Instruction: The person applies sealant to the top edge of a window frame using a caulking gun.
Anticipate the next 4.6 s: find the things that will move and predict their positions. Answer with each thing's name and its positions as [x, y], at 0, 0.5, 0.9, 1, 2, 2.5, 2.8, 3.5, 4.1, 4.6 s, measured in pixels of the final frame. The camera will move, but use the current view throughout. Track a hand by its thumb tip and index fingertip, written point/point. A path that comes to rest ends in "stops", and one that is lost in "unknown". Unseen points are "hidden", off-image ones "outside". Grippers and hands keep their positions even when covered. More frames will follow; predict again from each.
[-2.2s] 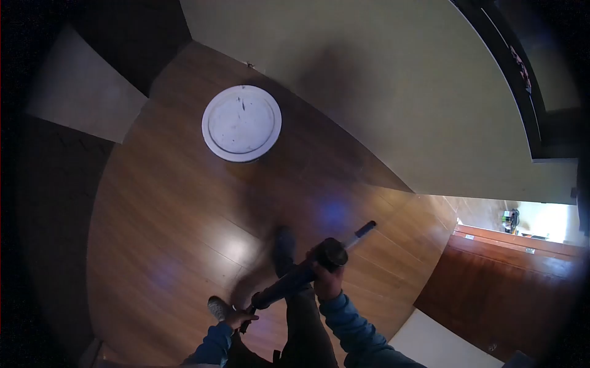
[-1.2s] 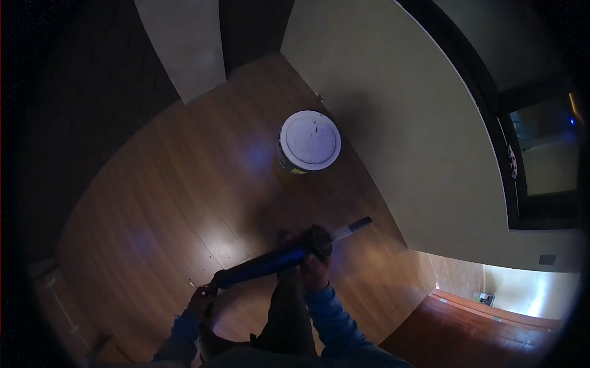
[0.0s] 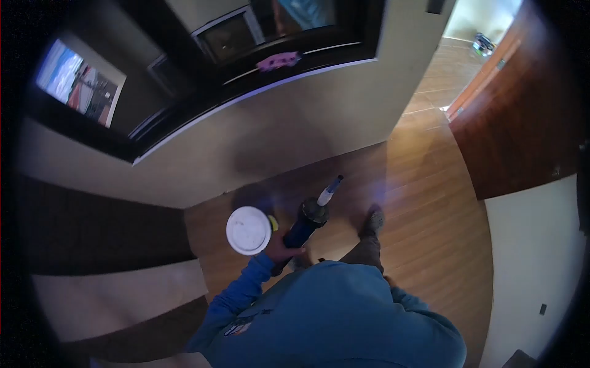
blue caulking gun: [300, 232] [445, 143] [480, 87] [484, 75] outside [462, 3] outside [491, 5] [503, 15] [507, 21]
left hand: [303, 251]/[299, 235] [446, 156]/[446, 143] [483, 95]/[484, 87] [488, 82]/[487, 77] outside [469, 2]/outside outside [494, 7]/[491, 4] [504, 18]/[502, 16] [510, 23]/[506, 21]
right hand: [381, 275]/[376, 275] [433, 260]/[432, 259] [491, 170]/[488, 175] [497, 150]/[493, 154] [448, 21]/[446, 20] [464, 14]/[459, 11] [468, 6]/[465, 5] [495, 7]/[496, 7] [504, 13]/[504, 13] [513, 34]/[513, 35]

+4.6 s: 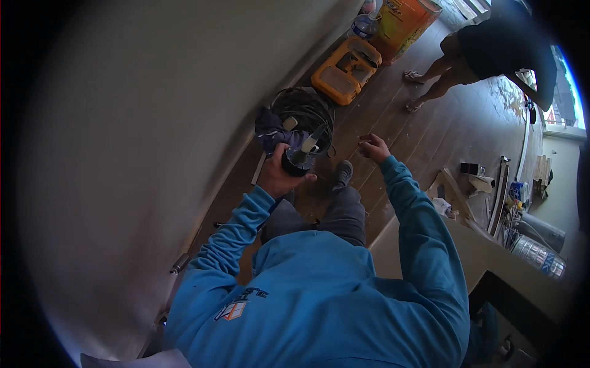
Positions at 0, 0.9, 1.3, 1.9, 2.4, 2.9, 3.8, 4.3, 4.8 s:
blue caulking gun: [293, 164] [352, 82] [365, 83] [371, 112] [371, 138] [378, 130] [415, 23] [421, 1] outside
black-handled snips: [363, 54] [364, 55] [388, 49] [411, 70] [415, 99] [418, 93] [433, 29] [445, 3] outside
left hand: [315, 177]/[291, 149] [365, 80]/[344, 82] [379, 80]/[356, 77] [379, 110]/[355, 103] [382, 127]/[354, 128] [387, 120]/[360, 121] [429, 25]/[411, 22] outside outside
right hand: [361, 141]/[360, 135] [366, 62]/[367, 58] [381, 58]/[375, 53] [398, 84]/[391, 75] [401, 113]/[390, 102] [406, 106]/[394, 96] [430, 23]/[427, 24] outside/[441, 0] outside

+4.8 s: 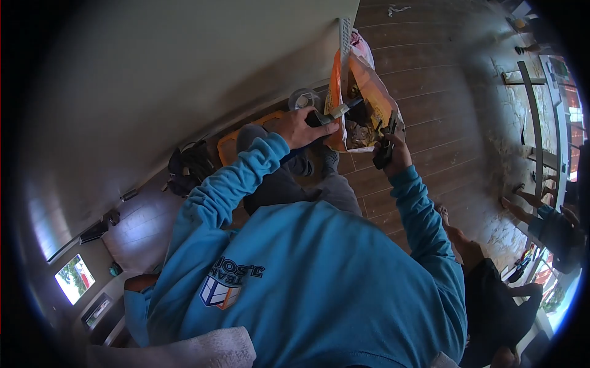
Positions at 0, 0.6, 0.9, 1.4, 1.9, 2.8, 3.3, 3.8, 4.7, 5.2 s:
blue caulking gun: [300, 138] [311, 141] [317, 138] [327, 138] [330, 139] [328, 135] [332, 131] [331, 125] [331, 111] [348, 158]
black-handled snips: [386, 143] [387, 145] [386, 132] [385, 137] [385, 136] [376, 133] [376, 132] [372, 130] [407, 161] [403, 174]
left hand: [335, 130]/[318, 113] [358, 124]/[355, 127] [354, 126]/[347, 118] [366, 125]/[358, 123] [364, 127]/[356, 126] [360, 127]/[352, 126] [366, 124]/[356, 122] [364, 121]/[352, 121] [366, 105]/[353, 106] [373, 140]/[359, 144]
right hand: [386, 136]/[381, 137] [387, 140]/[384, 139] [390, 147]/[391, 132] [392, 154]/[392, 137] [394, 149]/[395, 142] [385, 141]/[385, 136] [382, 140]/[386, 135] [377, 143]/[382, 138] [404, 166]/[407, 159] [397, 172]/[398, 171]

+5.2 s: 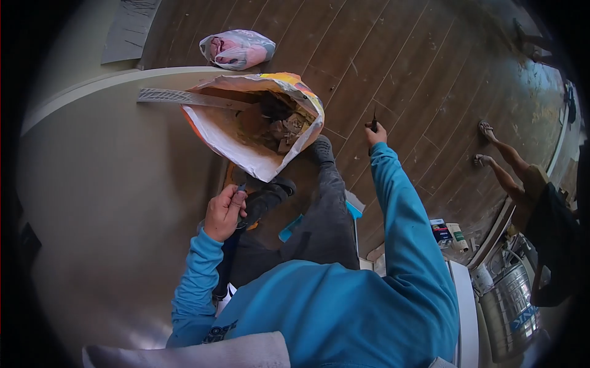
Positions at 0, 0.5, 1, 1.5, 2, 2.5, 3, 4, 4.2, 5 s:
blue caulking gun: [229, 241] [226, 181] [195, 187] [198, 209] [220, 183] [208, 218] [199, 251] [199, 269] [199, 263] [223, 222]
black-handled snips: [374, 124] [335, 89] [332, 86] [335, 90] [333, 87] [348, 98] [361, 102] [272, 110] [266, 116] [275, 135]
dark purple rag: [274, 106] [274, 106] [274, 106] [274, 106] [274, 106] [274, 106] [274, 106] [270, 109] [269, 119] [249, 131]
left hand: [242, 192]/[242, 200] [207, 151]/[214, 158] [179, 172]/[188, 177] [169, 186]/[177, 190] [199, 162]/[203, 170] [174, 182]/[181, 188] [167, 205]/[178, 208] [188, 229]/[199, 231] [191, 217]/[202, 220] [240, 169]/[241, 172]
right hand: [366, 128]/[367, 125] [335, 95]/[338, 88] [331, 91]/[333, 85] [334, 96]/[339, 89] [330, 89]/[336, 89] [340, 100]/[342, 100] [353, 102]/[351, 99] [272, 112]/[279, 102] [263, 117]/[266, 103] [261, 139]/[264, 136]

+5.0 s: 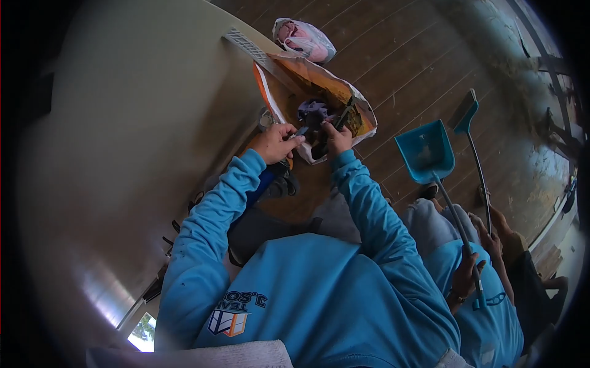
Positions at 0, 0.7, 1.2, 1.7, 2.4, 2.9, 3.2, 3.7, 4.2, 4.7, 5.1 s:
blue caulking gun: [263, 181] [275, 175] [263, 178] [231, 208] [227, 238] [237, 239] [237, 243] [244, 230] [249, 235] [241, 235] [231, 247]
black-handled snips: [337, 124] [335, 136] [343, 123] [304, 161] [267, 184] [269, 192] [269, 191] [276, 179] [288, 174] stops
dark purple rag: [313, 112] [314, 112] [315, 107] [298, 127] [262, 183] [260, 198] [259, 198] [263, 188] [268, 183] [276, 181] [274, 183]
left hand: [303, 138]/[299, 142] [313, 135]/[303, 132] [299, 133]/[292, 131] [268, 166]/[264, 162] [242, 198]/[234, 189] [247, 196]/[242, 193] [246, 197]/[239, 193] [253, 184]/[250, 178] [266, 179]/[268, 173] stops
right hand: [324, 122]/[326, 121] [327, 126]/[326, 126] [334, 117]/[333, 115] [297, 160]/[294, 152] [256, 185]/[254, 175] [259, 192]/[256, 183] [258, 193]/[251, 182] [264, 183]/[258, 176] [275, 181]/[275, 172] [277, 184]/[277, 174] [273, 185]/[273, 173]

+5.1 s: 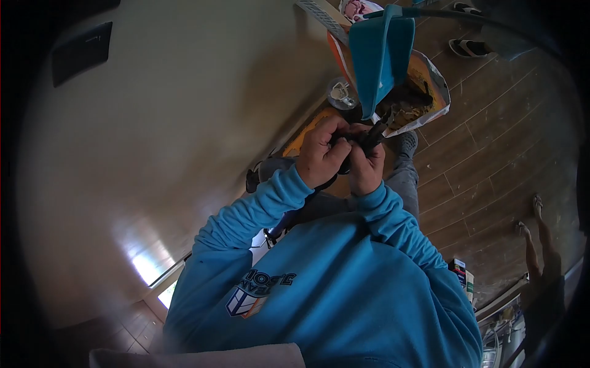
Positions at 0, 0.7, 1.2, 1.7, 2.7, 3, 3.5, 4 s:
blue caulking gun: [295, 207] [296, 194] [283, 223] [273, 279] [250, 273] [231, 284] [206, 282] [203, 295]
black-handled snips: [372, 136] [365, 130] [331, 159] [326, 187] [279, 183] hidden hidden hidden
dark purple rag: [350, 144] [344, 156] [327, 183] hidden hidden hidden hidden hidden
left hand: [342, 140]/[348, 130] [335, 139]/[327, 127] [295, 235]/[287, 215] [276, 278]/[273, 273] [250, 273]/[250, 269] [231, 285]/[230, 282] [206, 281]/[205, 280] [202, 294]/[203, 297]
right hand: [351, 145]/[352, 131] [350, 138]/[347, 131] [332, 154]/[324, 147] [320, 171]/[324, 172] [294, 203]/[296, 200] [242, 226]/[242, 226] [203, 267]/[203, 266] [205, 294]/[203, 295]

